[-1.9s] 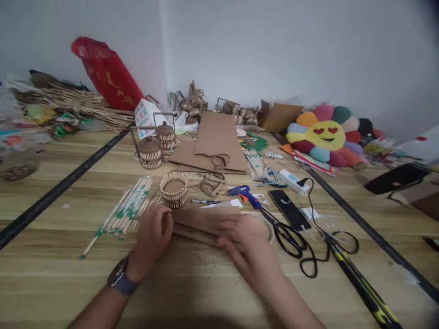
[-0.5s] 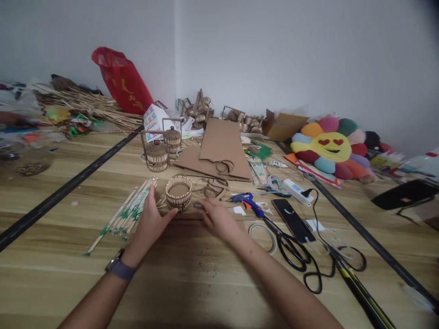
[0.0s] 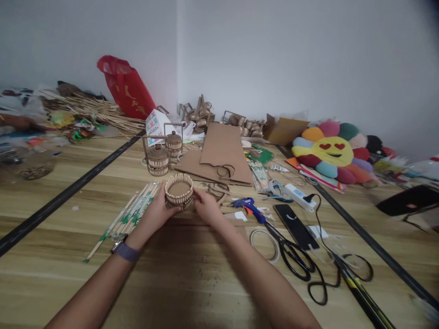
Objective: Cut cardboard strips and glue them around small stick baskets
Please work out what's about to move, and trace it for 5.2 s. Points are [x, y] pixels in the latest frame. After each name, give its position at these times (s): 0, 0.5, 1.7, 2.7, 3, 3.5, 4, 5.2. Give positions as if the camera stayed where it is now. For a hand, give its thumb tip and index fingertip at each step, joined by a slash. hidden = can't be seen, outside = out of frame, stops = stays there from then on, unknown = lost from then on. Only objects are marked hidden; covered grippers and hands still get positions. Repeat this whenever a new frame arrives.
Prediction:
bunch of cardboard strips: [187, 224] [187, 224] [205, 215] [202, 210] stops
small round stick basket: [179, 189] [200, 260] [200, 267] [196, 238] [206, 234] [238, 256] [224, 244] [223, 230]
small round stick basket: [180, 204] hidden hidden [195, 260] [195, 260] [195, 260] [192, 238] [185, 235]
blue hot glue gun: [248, 205] [248, 205] [248, 205] [248, 205] [248, 205] [248, 205] [248, 205] [266, 194]
left hand: [180, 205]/[167, 179] [189, 279]/[181, 238] [169, 220]/[180, 214] [185, 258]/[180, 218] [198, 251]/[193, 212] [224, 275]/[231, 235] [183, 252]/[188, 256] [187, 256]/[194, 245]
right hand: [196, 203]/[181, 186] [223, 279]/[209, 248] [234, 226]/[231, 215] [205, 262]/[206, 220] [213, 252]/[215, 211] [248, 276]/[242, 235] [230, 264]/[220, 238] [277, 205]/[273, 198]

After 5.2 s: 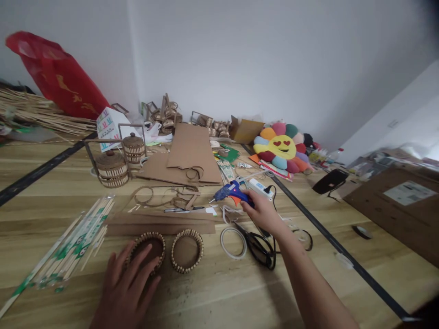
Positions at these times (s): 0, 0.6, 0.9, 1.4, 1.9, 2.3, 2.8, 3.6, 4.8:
blue hot glue gun: [232, 192] [241, 248] [208, 243] [203, 263] [199, 264] [196, 265] [195, 266] [216, 249] [218, 219]
left hand: [153, 275]/[160, 260] [149, 269]/[153, 258] [148, 266]/[152, 266] [149, 265]/[151, 267] [151, 265]/[154, 269] [151, 268]/[154, 271] [152, 271]/[155, 274] [147, 268]/[153, 258] [159, 276]/[160, 258]
right hand: [242, 201]/[238, 194] [235, 270]/[233, 265] [204, 268]/[203, 257] [195, 284]/[193, 272] [191, 283]/[192, 282] [188, 277]/[192, 285] [186, 278]/[190, 286] [207, 260]/[207, 268] [207, 228]/[208, 233]

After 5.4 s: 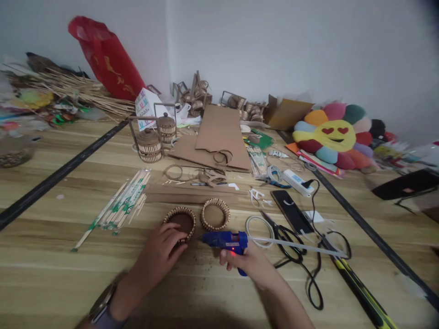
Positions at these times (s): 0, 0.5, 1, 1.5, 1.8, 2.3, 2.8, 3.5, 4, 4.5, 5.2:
blue hot glue gun: [227, 241] [223, 244] [221, 245] [220, 245] [219, 246] [220, 246] stops
left hand: [183, 240]/[186, 237] [182, 240]/[185, 242] [180, 241]/[184, 243] [179, 242]/[185, 242] [181, 242]/[185, 244] [180, 242]/[186, 244] [180, 242]/[186, 245] [181, 242]/[187, 244] [182, 243]/[188, 245] stops
right hand: [218, 251]/[221, 256] [212, 251]/[216, 258] [212, 252]/[208, 252] [210, 253]/[209, 256] [210, 253]/[207, 253] [209, 256]/[209, 256] [208, 259]/[213, 257] [210, 259]/[216, 254] [212, 257]/[216, 256] [212, 256]/[214, 256] [211, 255]/[212, 255]

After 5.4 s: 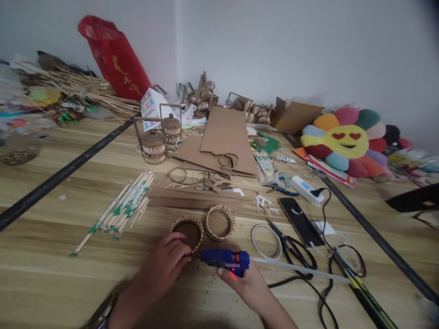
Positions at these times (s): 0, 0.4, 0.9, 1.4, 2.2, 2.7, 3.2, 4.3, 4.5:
right hand: [215, 267]/[216, 267] [216, 267]/[216, 266] [214, 267]/[216, 267] [215, 268]/[220, 268] [215, 269]/[221, 267] [216, 269]/[220, 266] [216, 274]/[222, 261] [215, 270]/[226, 276] [215, 270]/[228, 278]

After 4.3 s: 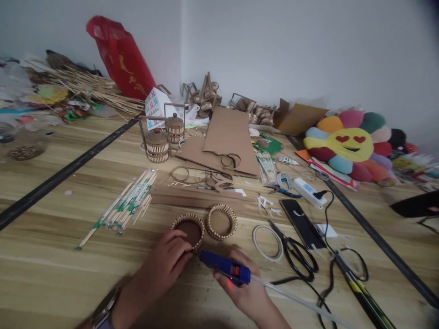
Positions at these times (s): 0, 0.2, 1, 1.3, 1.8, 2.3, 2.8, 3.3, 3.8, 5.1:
blue hot glue gun: [226, 267] [226, 267] [226, 269] [226, 270] [224, 273] [222, 277] [229, 268] [234, 269] [233, 267] [225, 260]
left hand: [187, 249]/[193, 253] [187, 248]/[192, 253] [186, 248]/[192, 253] [186, 248]/[191, 252] [187, 246]/[190, 251] [185, 246]/[189, 250] [186, 246]/[188, 252] [183, 244]/[186, 253] [183, 243]/[188, 241] [183, 242]/[189, 248]
right hand: [216, 268]/[227, 275] [216, 268]/[229, 277] [217, 269]/[229, 277] [216, 269]/[229, 277] [214, 271]/[226, 278] [216, 275]/[223, 279] [217, 265]/[227, 275] [219, 265]/[229, 275] [220, 263]/[231, 275] [216, 263]/[224, 266]

